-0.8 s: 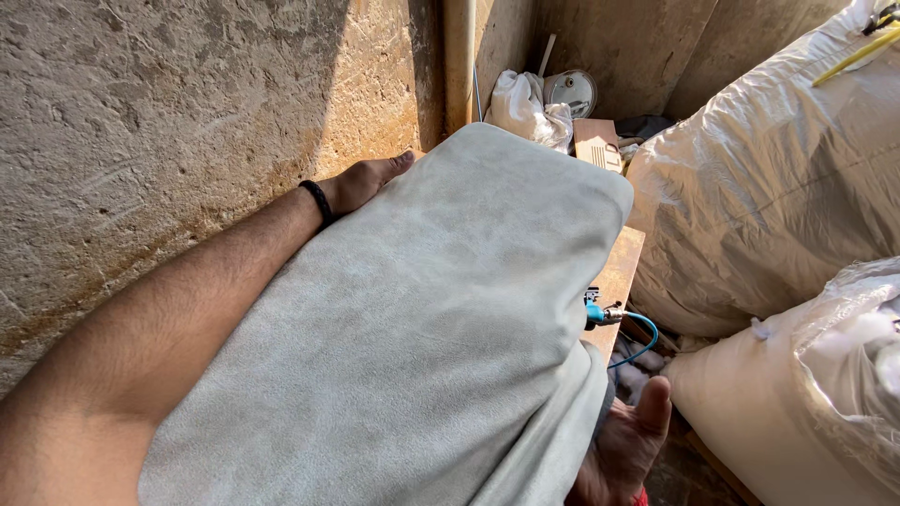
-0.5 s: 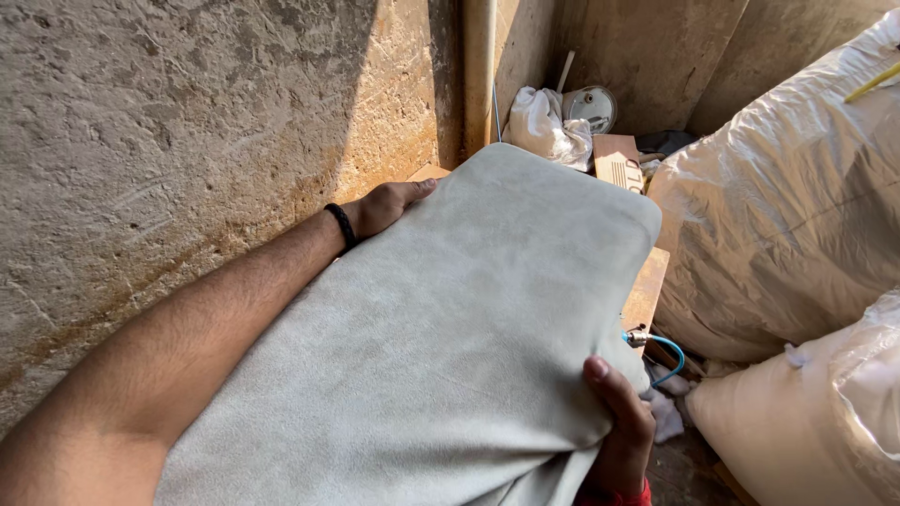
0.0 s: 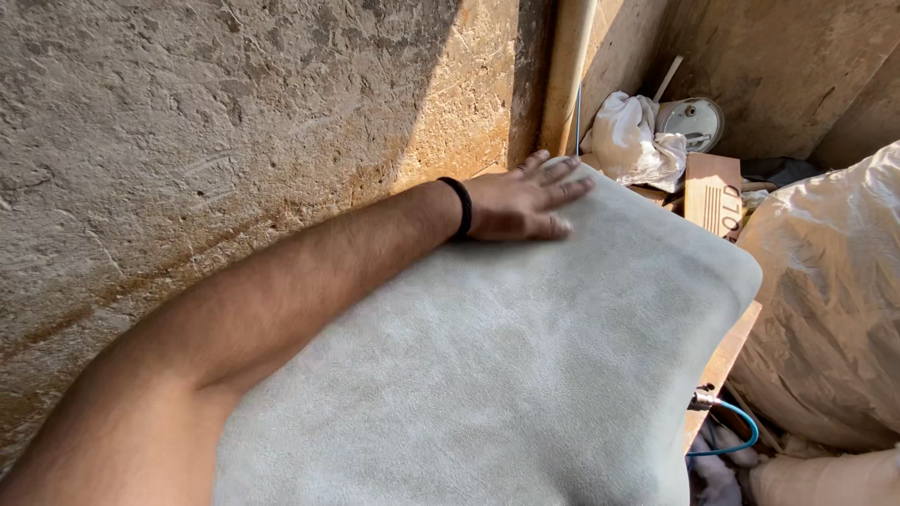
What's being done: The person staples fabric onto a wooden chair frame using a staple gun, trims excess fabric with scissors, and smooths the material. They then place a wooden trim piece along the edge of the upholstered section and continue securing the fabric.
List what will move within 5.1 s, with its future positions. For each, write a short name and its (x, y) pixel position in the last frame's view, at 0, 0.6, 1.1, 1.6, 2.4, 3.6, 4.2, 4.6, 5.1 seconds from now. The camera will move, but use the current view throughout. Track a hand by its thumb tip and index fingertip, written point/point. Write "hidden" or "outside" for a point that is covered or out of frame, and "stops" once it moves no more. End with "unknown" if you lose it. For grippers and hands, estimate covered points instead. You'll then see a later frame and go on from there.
light grey upholstery fabric: (492, 358) (279, 437) (167, 499) outside outside outside outside outside (287, 468)
left hand: (579, 236)/(596, 187) outside/(539, 426) outside/(561, 385) (189, 391)/(301, 314) outside outside outside outside outside
right hand: (619, 407)/(587, 379) (579, 486)/(555, 432) outside/(470, 504) outside/(493, 448) outside/(427, 489) outside outside outside (632, 481)/(636, 459)

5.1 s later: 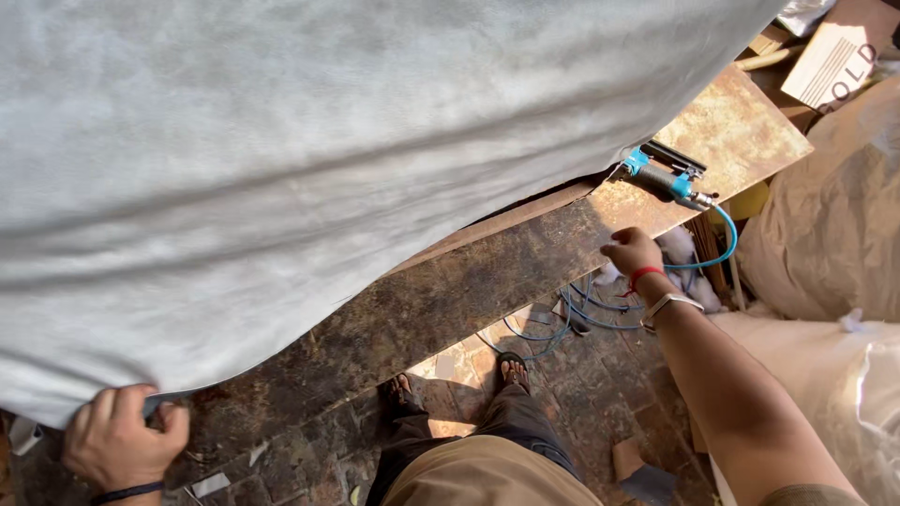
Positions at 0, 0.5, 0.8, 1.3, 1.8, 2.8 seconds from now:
light grey upholstery fabric: (323, 141) (353, 141) (319, 138) (244, 146) (283, 156) (280, 108)
blue pneumatic staple gun: (661, 174) (639, 158) (620, 170) (423, 305) (301, 333) (266, 326)
left hand: (149, 398)/(139, 406) (100, 447)/(96, 442) (90, 457)/(75, 437) (25, 349)/(44, 344) (175, 342)/(170, 341) (199, 328)/(197, 328)
right hand: (598, 248)/(611, 237) (618, 190)/(642, 151) (609, 212)/(631, 184) (461, 312)/(445, 302) (318, 356)/(315, 336) (178, 322)/(171, 315)

